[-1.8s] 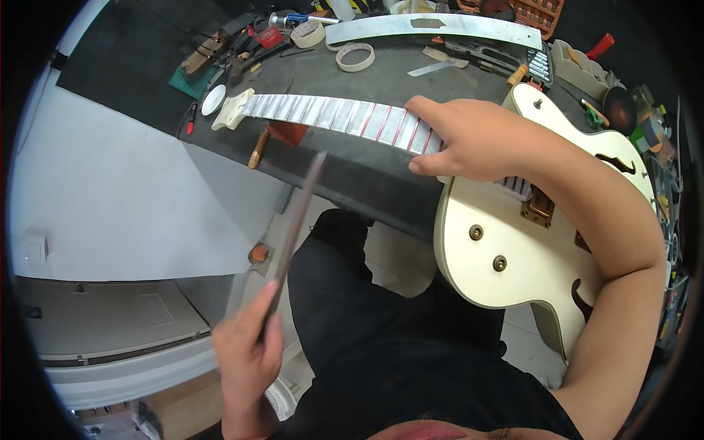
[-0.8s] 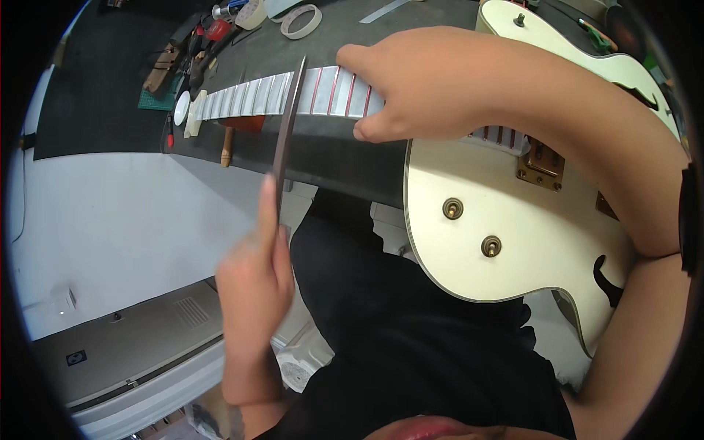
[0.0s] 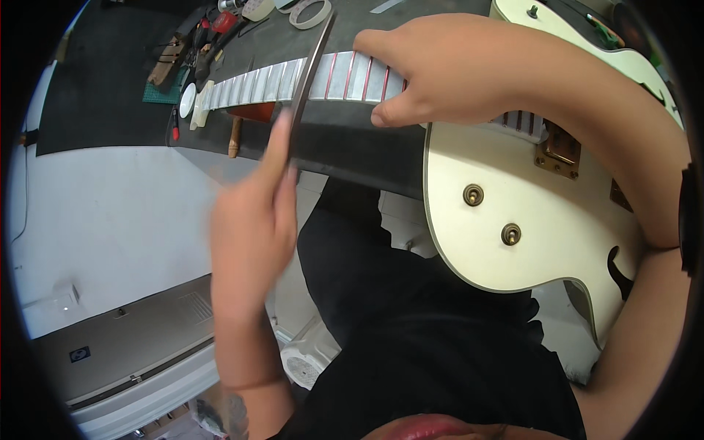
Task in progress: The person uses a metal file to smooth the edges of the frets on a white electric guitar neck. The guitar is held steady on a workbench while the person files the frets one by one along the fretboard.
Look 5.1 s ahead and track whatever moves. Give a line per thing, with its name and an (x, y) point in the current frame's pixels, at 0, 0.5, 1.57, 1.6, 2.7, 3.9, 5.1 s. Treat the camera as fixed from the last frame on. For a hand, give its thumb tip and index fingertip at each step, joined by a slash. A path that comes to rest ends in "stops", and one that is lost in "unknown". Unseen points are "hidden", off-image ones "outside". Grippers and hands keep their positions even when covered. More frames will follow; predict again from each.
long metal file: (304, 86) (309, 70) (301, 115) (297, 141) (291, 179) (295, 124) (301, 74)
left hand: (285, 180)/(283, 124) (286, 156)/(283, 107) (290, 211)/(283, 158) (288, 229)/(281, 177) (287, 259)/(275, 208) (285, 221)/(276, 165) (286, 161)/(282, 116)

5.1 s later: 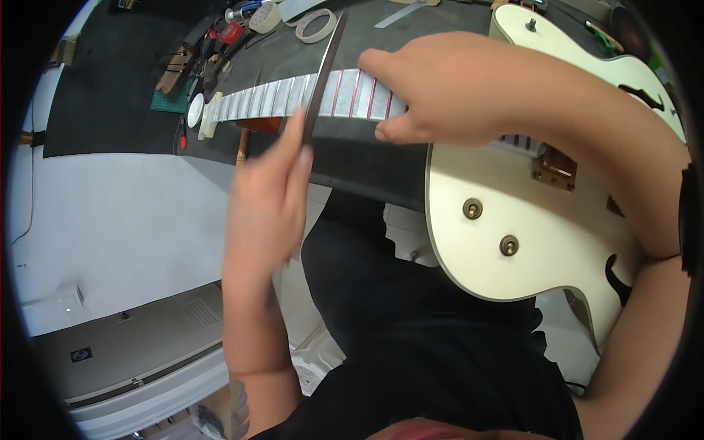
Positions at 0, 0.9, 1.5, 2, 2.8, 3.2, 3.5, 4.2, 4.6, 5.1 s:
long metal file: (320, 82) (311, 185) (319, 140) (313, 179) (330, 60) (323, 97) (309, 176) (314, 155) (311, 161) (323, 109)
left hand: (304, 166)/(301, 123) (304, 257)/(296, 211) (304, 222)/(298, 176) (301, 251)/(295, 206) (311, 138)/(305, 100) (306, 181)/(300, 140) (300, 248)/(295, 203) (302, 232)/(296, 187) (303, 236)/(297, 188) (308, 201)/(301, 154)

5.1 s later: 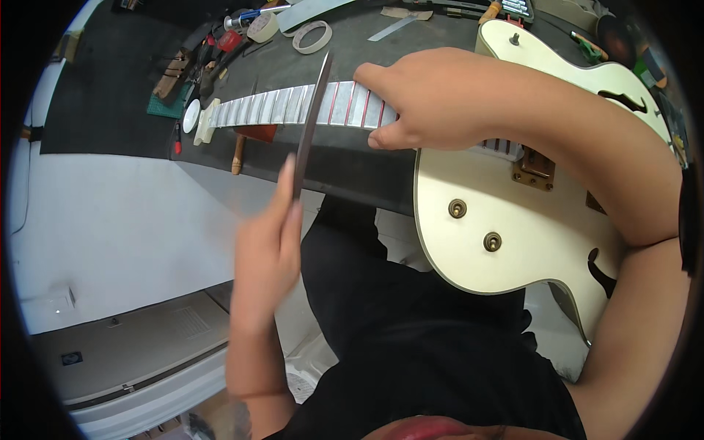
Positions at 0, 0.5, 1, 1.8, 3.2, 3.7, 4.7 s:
long metal file: (309, 123) (308, 232) (357, 259) (362, 267) (355, 260) (289, 182) (307, 119)
left hand: (296, 211)/(288, 167) (308, 310)/(298, 271) (345, 308)/(340, 282) (351, 306)/(346, 280) (351, 302)/(343, 279) (288, 258)/(283, 223) (293, 185)/(291, 139)
right hand: (383, 136)/(382, 90) (387, 137)/(379, 85) (402, 145)/(378, 87) (401, 150)/(379, 88) (385, 137)/(382, 80) (378, 137)/(379, 84) (376, 140)/(376, 90)

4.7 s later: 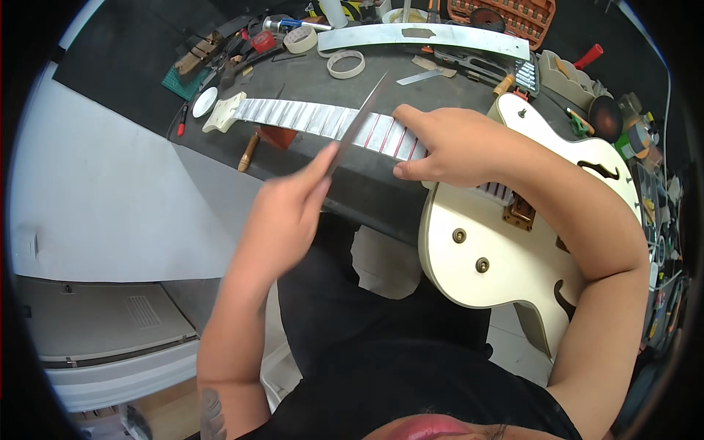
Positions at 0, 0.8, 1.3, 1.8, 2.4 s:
long metal file: (349, 135) (330, 188) (341, 169) (354, 145) (345, 166)
left hand: (320, 190)/(328, 148) (306, 250)/(314, 204) (316, 231)/(326, 185) (326, 210)/(337, 166) (318, 229)/(326, 185)

